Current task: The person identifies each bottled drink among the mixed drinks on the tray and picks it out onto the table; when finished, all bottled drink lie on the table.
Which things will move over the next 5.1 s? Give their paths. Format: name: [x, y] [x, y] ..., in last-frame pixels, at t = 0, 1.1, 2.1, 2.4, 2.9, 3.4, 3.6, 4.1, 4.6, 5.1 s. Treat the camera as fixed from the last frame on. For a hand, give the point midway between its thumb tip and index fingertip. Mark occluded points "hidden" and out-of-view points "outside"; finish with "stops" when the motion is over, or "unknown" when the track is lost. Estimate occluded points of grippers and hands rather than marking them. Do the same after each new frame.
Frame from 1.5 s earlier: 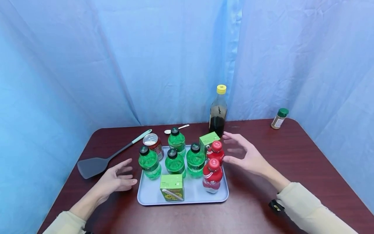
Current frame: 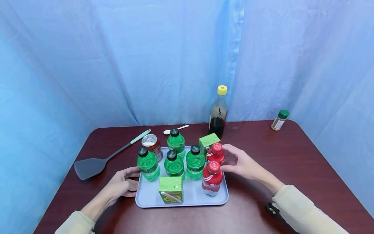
red drink bottle with red cap: [215, 156] [215, 156] [219, 154] [225, 153] [240, 145] [244, 142] stops
right hand: [220, 158] [220, 158] [223, 156] [229, 152] [245, 142] [250, 139] stops

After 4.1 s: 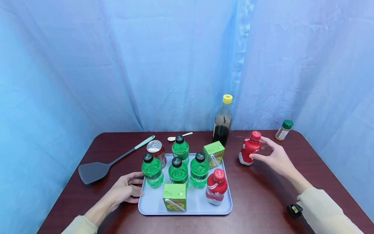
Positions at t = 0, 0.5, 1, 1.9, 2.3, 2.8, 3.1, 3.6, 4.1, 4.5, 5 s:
red drink bottle with red cap: [216, 187] [216, 187] [216, 187] [216, 187] [216, 187] [216, 187] [216, 187] [216, 187] [216, 187] [216, 187] [223, 183]
right hand: [256, 146] [255, 145] [255, 145] [257, 154] [230, 179] [220, 183] [219, 184] [218, 184] [218, 183] [218, 184] [226, 178]

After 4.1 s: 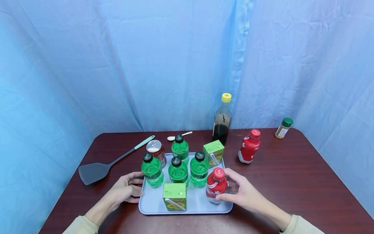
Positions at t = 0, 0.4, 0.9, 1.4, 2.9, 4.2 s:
red drink bottle with red cap: [216, 186] [216, 186] [223, 182] [244, 175] [274, 146] [274, 146]
right hand: [218, 183] [218, 183] [226, 177] [245, 170] [277, 141] [277, 142]

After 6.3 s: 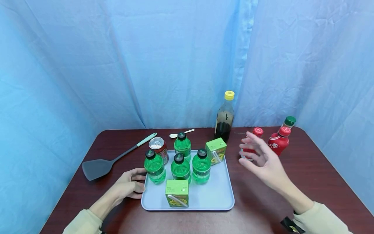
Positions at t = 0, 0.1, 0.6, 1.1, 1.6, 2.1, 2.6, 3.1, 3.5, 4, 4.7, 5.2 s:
green soda bottle with black cap: [202, 167] [202, 167] [202, 167] [201, 167] [201, 167] [200, 167] [200, 167] [202, 169] [211, 167] [238, 160] [283, 160] [306, 159]
right hand: [246, 148] [234, 153] [207, 164] [205, 162] [205, 163] [204, 162] [204, 162] [206, 163] [215, 162] [244, 156] [291, 156] [315, 154]

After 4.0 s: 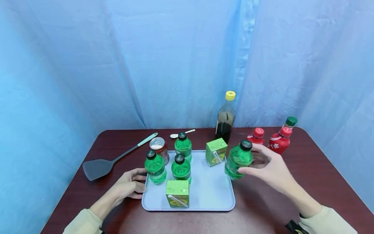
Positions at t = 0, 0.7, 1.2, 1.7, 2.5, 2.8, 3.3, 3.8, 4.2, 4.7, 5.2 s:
green soda bottle with black cap: [239, 161] [284, 161] [307, 160] [307, 154] [304, 149] [301, 149] stops
right hand: [245, 156] [292, 157] [316, 154] [316, 146] [313, 142] [311, 143] [309, 144] [308, 144] [315, 141] [312, 139] [273, 144]

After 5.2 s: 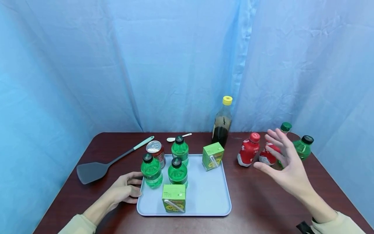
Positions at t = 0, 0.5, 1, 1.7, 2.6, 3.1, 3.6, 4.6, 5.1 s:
green soda bottle with black cap: [177, 174] [177, 174] [177, 174] [177, 173] [178, 173] [180, 174] [197, 173] [241, 172] [248, 172]
right hand: [269, 148] [221, 154] [191, 166] [183, 167] [182, 169] [185, 169] [201, 169] [248, 168] [255, 167]

